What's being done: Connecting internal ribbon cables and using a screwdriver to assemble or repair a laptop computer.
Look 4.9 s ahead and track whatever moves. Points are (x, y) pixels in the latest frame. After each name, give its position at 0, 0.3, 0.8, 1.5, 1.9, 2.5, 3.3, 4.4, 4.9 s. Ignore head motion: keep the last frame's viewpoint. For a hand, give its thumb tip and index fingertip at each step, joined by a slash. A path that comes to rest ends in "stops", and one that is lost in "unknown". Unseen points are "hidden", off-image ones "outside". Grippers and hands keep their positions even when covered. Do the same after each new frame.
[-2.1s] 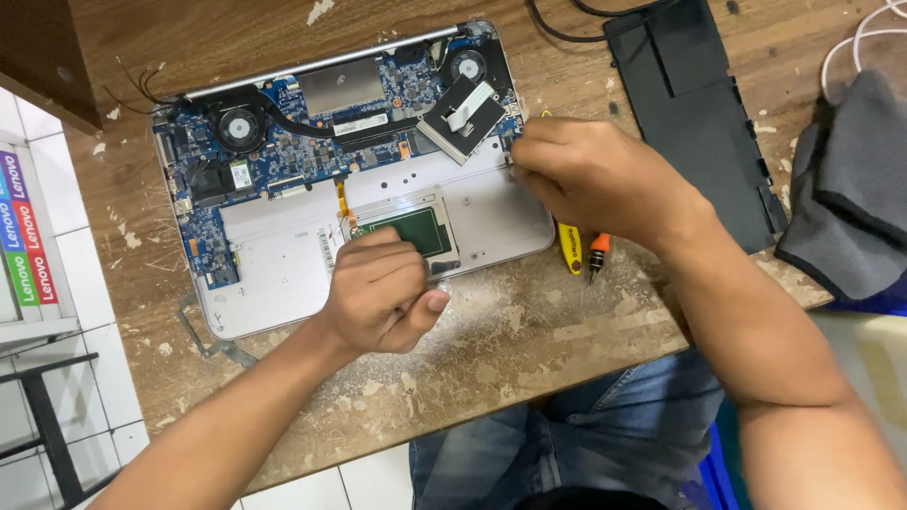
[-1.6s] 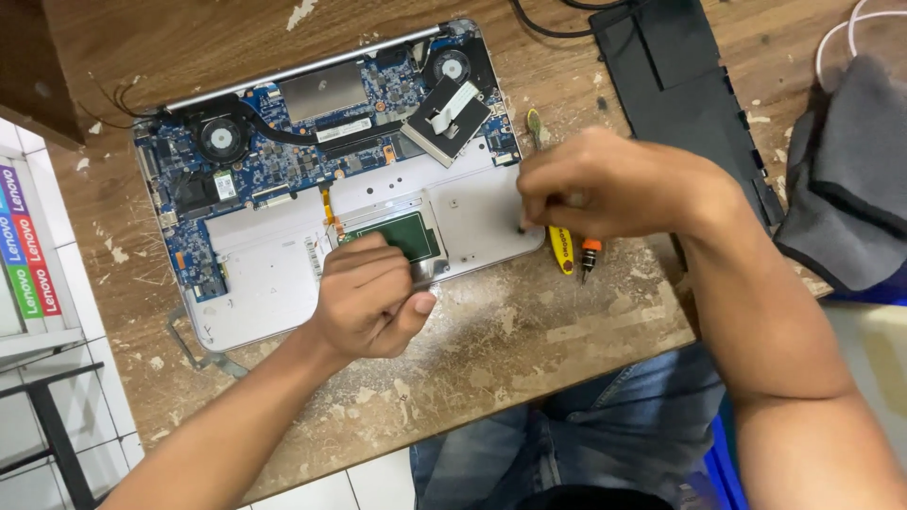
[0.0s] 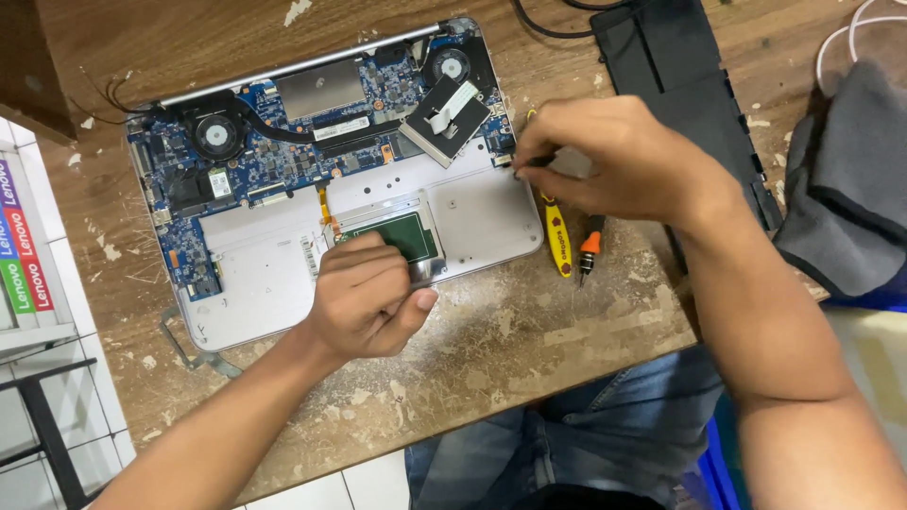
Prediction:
small black pry tool: (527, 166) hidden hidden hidden hidden hidden (495, 166) (435, 203) (440, 203)
right hand: (526, 176)/(525, 165) (534, 202)/(518, 216) (547, 178)/(546, 180) (547, 227)/(547, 242) (536, 198)/(542, 212) (543, 227)/(550, 239) (499, 171)/(514, 182) (436, 205)/(456, 208) (447, 201)/(468, 203)

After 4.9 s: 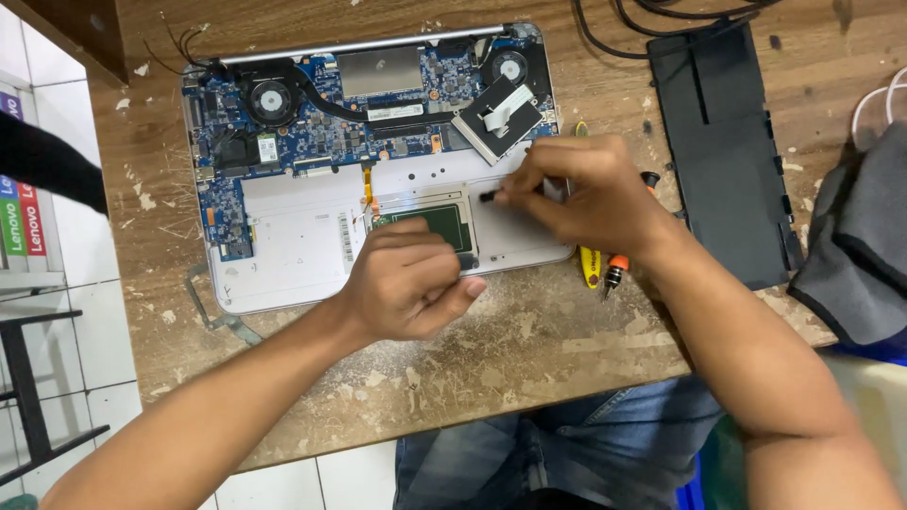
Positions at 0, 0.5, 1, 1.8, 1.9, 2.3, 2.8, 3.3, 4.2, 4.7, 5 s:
small black pry tool: (492, 195) (485, 184) (489, 182) (488, 231) (487, 214) (488, 254) (523, 244) (509, 258) (518, 257) (569, 230) (582, 251)
right hand: (498, 194)/(520, 199) (488, 185)/(509, 194) (498, 174)/(511, 184) (499, 229)/(508, 229) (498, 211)/(508, 213) (500, 252)/(510, 255) (545, 241)/(543, 248) (528, 260)/(531, 263) (534, 257)/(529, 260) (574, 237)/(581, 224) (586, 256)/(597, 242)

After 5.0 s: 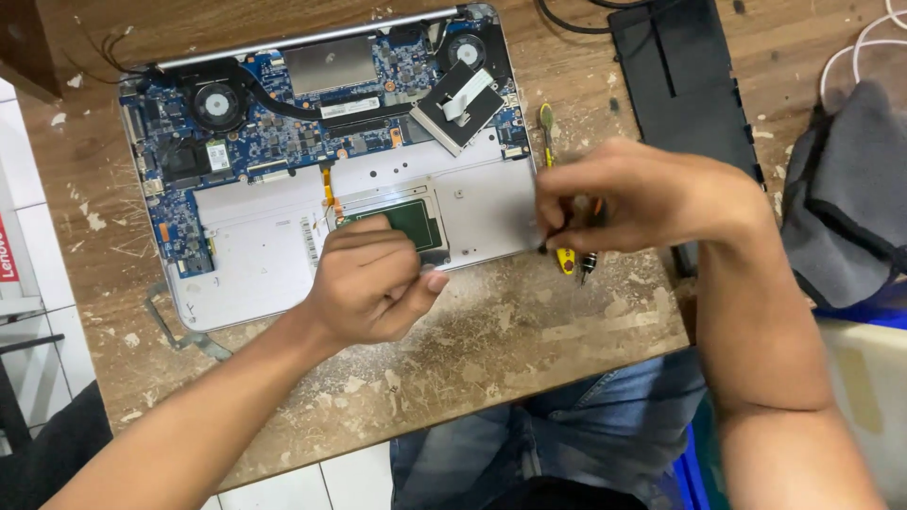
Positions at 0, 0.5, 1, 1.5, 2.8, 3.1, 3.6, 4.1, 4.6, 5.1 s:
black module with white ribbon cable: (458, 108) (458, 108) (458, 108) (468, 108) (492, 138) (497, 156) (501, 185) (504, 193) (499, 194) (498, 198)
small black pry tool: (550, 241) (544, 196) hidden hidden hidden hidden hidden hidden hidden hidden
left hand: (441, 272)/(389, 300) (438, 270)/(389, 302) (451, 210)/(420, 218) (496, 157)/(447, 86) (506, 210)/(425, 113) (457, 206)/(400, 142) (464, 217)/(466, 153) (473, 226)/(489, 152) (489, 233)/(472, 157) (490, 237)/(475, 173)
right hand: (555, 246)/(565, 231) (547, 201)/(554, 186) (580, 154)/(580, 139) (549, 132)/(559, 117) (517, 146)/(544, 108) (517, 145)/(519, 104) (497, 157)/(487, 151) (498, 164)/(485, 157) (557, 158)/(550, 155) (548, 219)/(536, 174)

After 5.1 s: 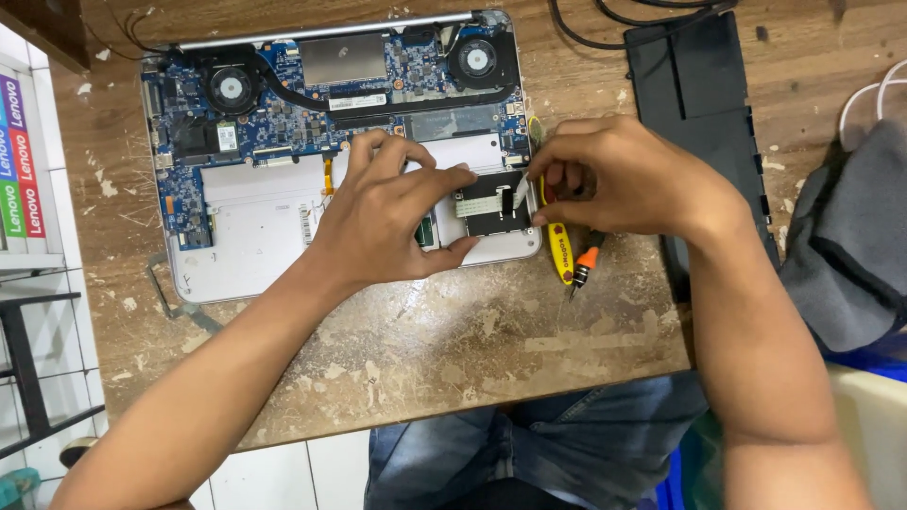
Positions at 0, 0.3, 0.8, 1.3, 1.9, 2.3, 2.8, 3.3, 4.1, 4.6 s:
right hand: (541, 229)/(534, 184) (542, 236)/(534, 185) (541, 234)/(534, 183) (535, 220)/(535, 187) (534, 214)/(533, 183) (532, 212)/(530, 184) (531, 211)/(530, 184) (529, 210)/(529, 181) (574, 167)/(594, 159) (595, 199)/(612, 161)

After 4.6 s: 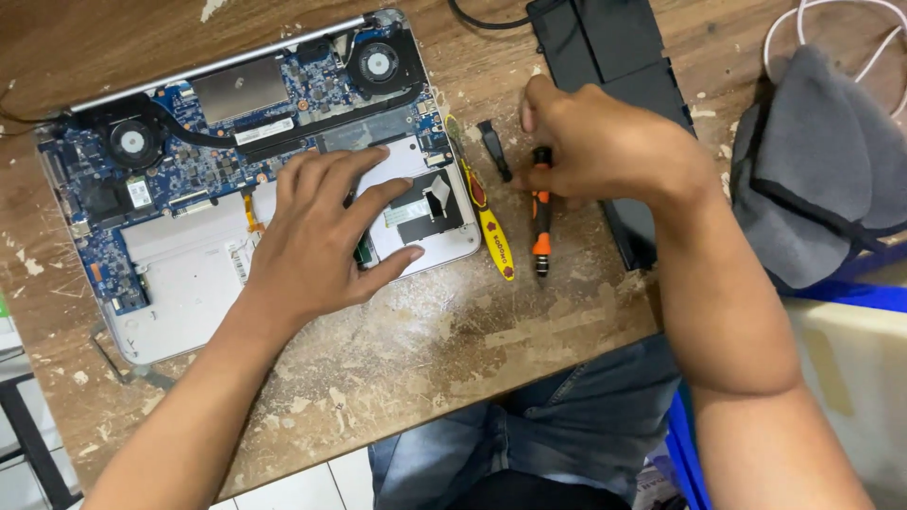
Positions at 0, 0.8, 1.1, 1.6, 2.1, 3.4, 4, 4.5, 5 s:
orange and black screwdriver: (541, 211) (521, 136) (430, 151) (404, 162) (408, 154) (420, 148) (419, 155) (435, 128) (455, 134)
left hand: (420, 250)/(407, 182) (282, 204)/(269, 173) (291, 225)/(276, 179) (310, 228)/(301, 162) (346, 211)/(335, 177) (337, 199)/(337, 195) (330, 213)/(325, 208) (355, 227)/(326, 177) (427, 298)/(414, 240)
right hand: (526, 184)/(535, 142) (517, 76)/(516, 83) (437, 146)/(441, 133) (409, 163)/(400, 146) (403, 152)/(397, 137) (440, 128)/(431, 126) (427, 161)/(422, 138) (445, 122)/(455, 85) (450, 149)/(487, 44)

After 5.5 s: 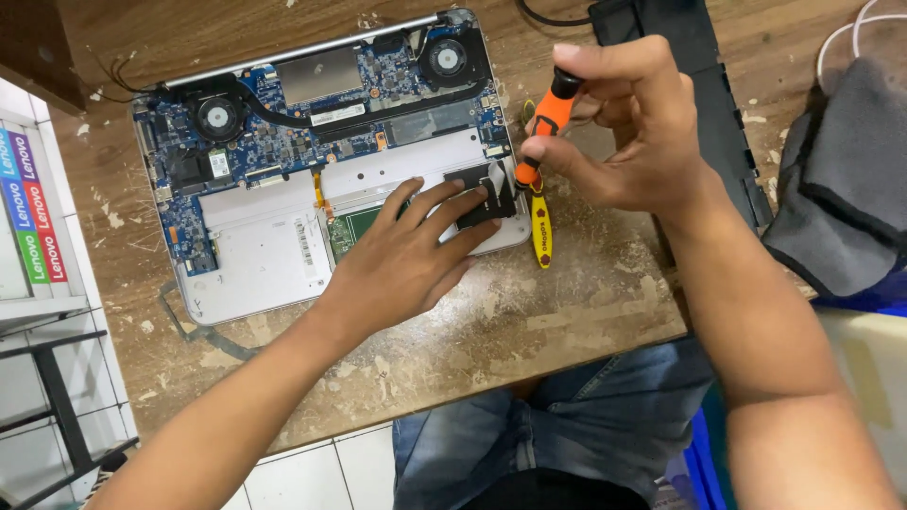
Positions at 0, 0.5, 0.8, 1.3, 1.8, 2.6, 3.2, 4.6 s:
open silver laptop: (330, 169) (311, 166) stops
black module with white ribbon cable: (480, 194) (463, 186) (452, 183) stops
orange and black screwdriver: (546, 130) (541, 111) (525, 144) (520, 161) (518, 165) (516, 167) (517, 165) (511, 176)
left hand: (477, 263)/(493, 225) (455, 253)/(471, 230) (443, 246)/(475, 219) (447, 261)/(476, 211) (446, 261)/(473, 210) (442, 254)/(462, 209) (447, 250)/(461, 191) (468, 247)/(464, 181)
right hand: (530, 148)/(570, 60) (524, 125)/(566, 48) (511, 168)/(547, 102) (505, 185)/(540, 126) (506, 188)/(535, 135) (506, 193)/(532, 143) (507, 190)/(533, 139) (515, 196)/(526, 155)

